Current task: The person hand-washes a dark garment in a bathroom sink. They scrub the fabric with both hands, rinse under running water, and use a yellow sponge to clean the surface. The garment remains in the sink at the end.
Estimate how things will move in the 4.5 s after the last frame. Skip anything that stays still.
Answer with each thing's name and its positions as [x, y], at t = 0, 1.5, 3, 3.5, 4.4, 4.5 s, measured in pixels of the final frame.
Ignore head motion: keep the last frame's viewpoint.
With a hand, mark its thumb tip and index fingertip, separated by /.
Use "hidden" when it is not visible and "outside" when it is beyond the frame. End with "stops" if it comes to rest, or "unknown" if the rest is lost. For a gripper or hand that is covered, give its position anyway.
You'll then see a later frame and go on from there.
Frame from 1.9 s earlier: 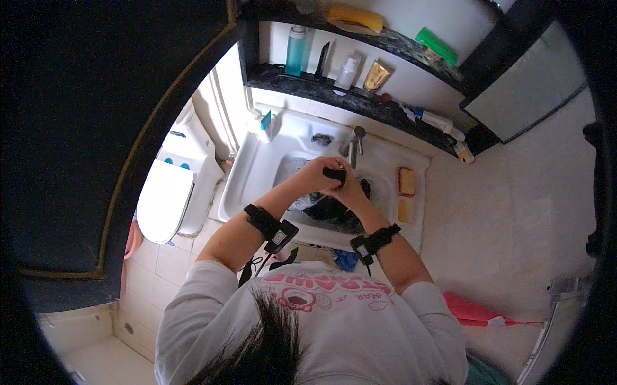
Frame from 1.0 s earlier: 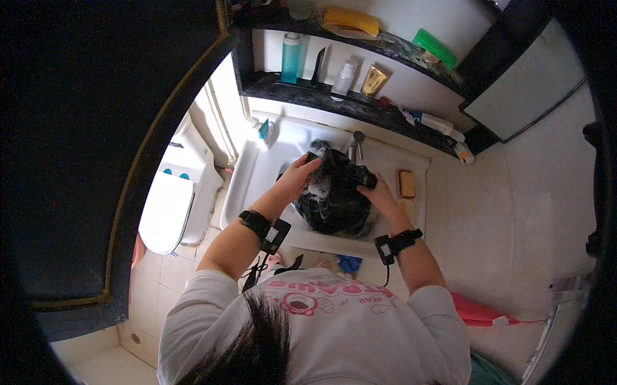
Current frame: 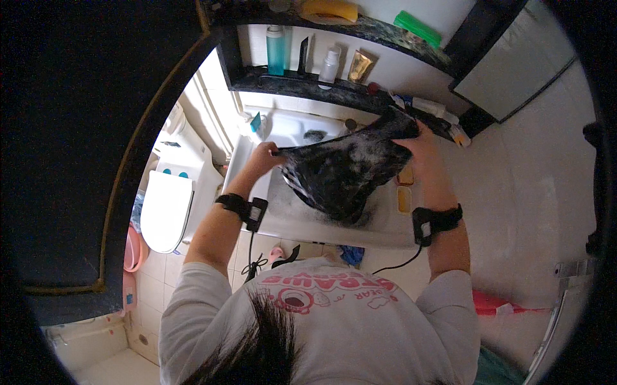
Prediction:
black garment with white stripes: [342, 171] [344, 136] [358, 143] [339, 158] [338, 154] [344, 146]
left hand: [285, 160]/[277, 156] [291, 66]/[299, 71] [289, 87]/[290, 74] [295, 78]/[308, 63] [298, 207]/[283, 167] [314, 201]/[305, 176]
right hand: [390, 141]/[401, 120] [414, 124]/[428, 116] [446, 129]/[444, 133] [379, 192]/[377, 165] [365, 126]/[368, 110] [376, 118]/[377, 104]

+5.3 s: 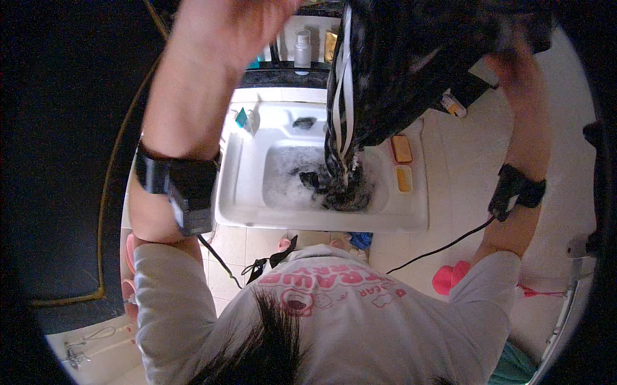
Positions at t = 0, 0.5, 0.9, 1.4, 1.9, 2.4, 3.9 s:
black garment with white stripes: [400, 67] [426, 80] [347, 101] [312, 179] [313, 182] [321, 174] [313, 151]

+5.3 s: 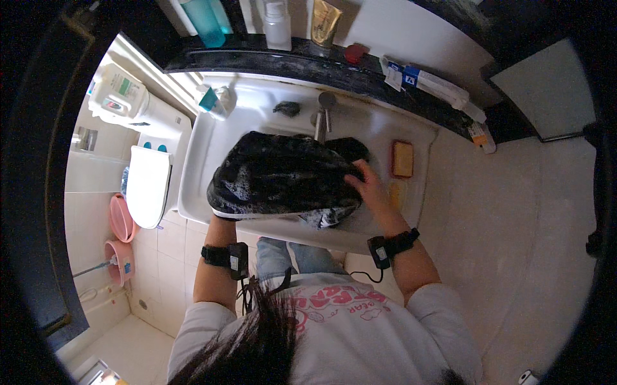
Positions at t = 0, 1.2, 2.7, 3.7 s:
yellow soap bar: [402, 159] [403, 150] [336, 179] [244, 188]
left hand: [250, 172]/[248, 158] [259, 181]/[260, 170] [267, 181]/[274, 171] [279, 186]/[294, 181]
right hand: [342, 180]/[348, 168] [393, 156]/[408, 152] [331, 188]/[335, 167] [256, 189]/[252, 171]

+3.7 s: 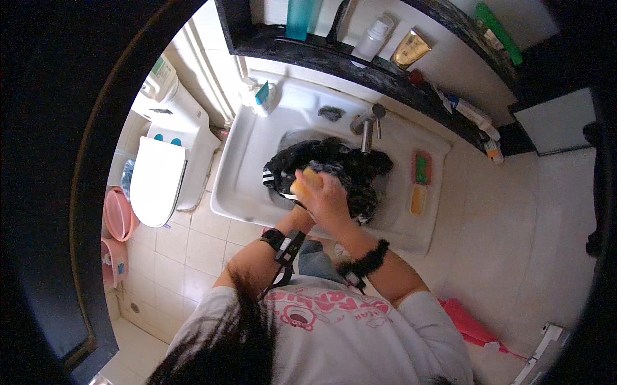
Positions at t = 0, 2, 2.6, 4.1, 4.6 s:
yellow soap bar: [305, 183] [315, 172] [305, 188] [305, 177] [307, 185]
left hand: [324, 185]/[337, 181] [316, 171]/[325, 163] [325, 181]/[328, 180] [279, 188]/[296, 180] [290, 188]/[305, 182]
right hand: [311, 186]/[310, 167] [316, 184]/[315, 164] [311, 190]/[312, 173] [304, 192]/[305, 179] [320, 190]/[322, 171]

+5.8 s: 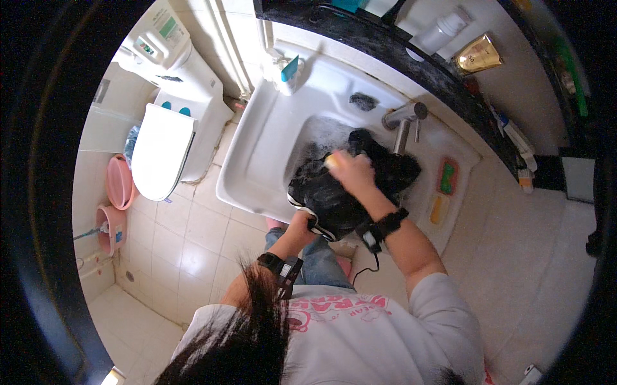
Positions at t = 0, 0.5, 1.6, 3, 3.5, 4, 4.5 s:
black garment with white stripes: [342, 191] [342, 191] [341, 182] [353, 177] [352, 178] [354, 176] [370, 176]
yellow soap bar: [333, 161] [348, 173] [352, 165] [389, 176] [365, 166] [356, 170] [412, 190]
left hand: [326, 228]/[331, 211] [321, 220]/[326, 209] [329, 186]/[345, 189] [351, 166]/[358, 156] [361, 172]/[368, 162] [356, 178]/[365, 169] [353, 183]/[353, 153]
right hand: [329, 172]/[330, 157] [350, 181]/[349, 166] [343, 184]/[349, 163] [381, 182]/[394, 167] [361, 175]/[372, 161] [354, 178]/[367, 162] [404, 189]/[412, 184]

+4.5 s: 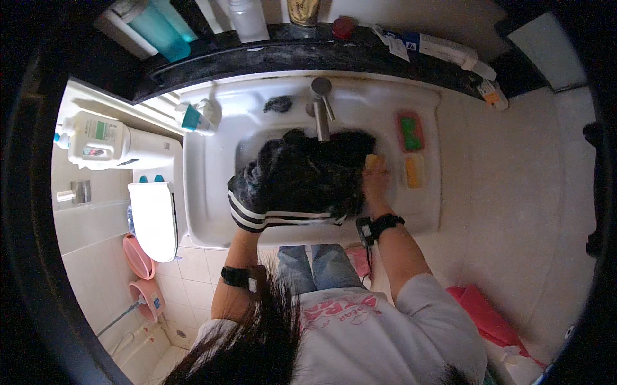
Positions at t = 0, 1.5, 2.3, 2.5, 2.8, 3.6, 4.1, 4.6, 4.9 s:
black garment with white stripes: [299, 178] [282, 188] [283, 188] [282, 186] [278, 181] [287, 182] [286, 177] [284, 183] [285, 183]
yellow soap bar: [374, 164] [278, 171] [310, 167] [298, 177] [336, 163] [279, 201] [287, 193] [294, 184] [272, 187]
left hand: [284, 192]/[271, 165] [274, 184]/[290, 171] [298, 185]/[307, 168] [298, 178]/[309, 164] [292, 176]/[298, 162] [284, 178]/[301, 168] [268, 176]/[276, 166] [284, 171]/[294, 163] [286, 173]/[297, 167]
right hand: [365, 166]/[372, 158] [273, 176]/[275, 156] [299, 186]/[300, 162] [302, 190]/[304, 166] [326, 175]/[336, 152] [293, 198]/[288, 177] [361, 172]/[366, 159] [299, 190]/[299, 168] [279, 188]/[276, 165]

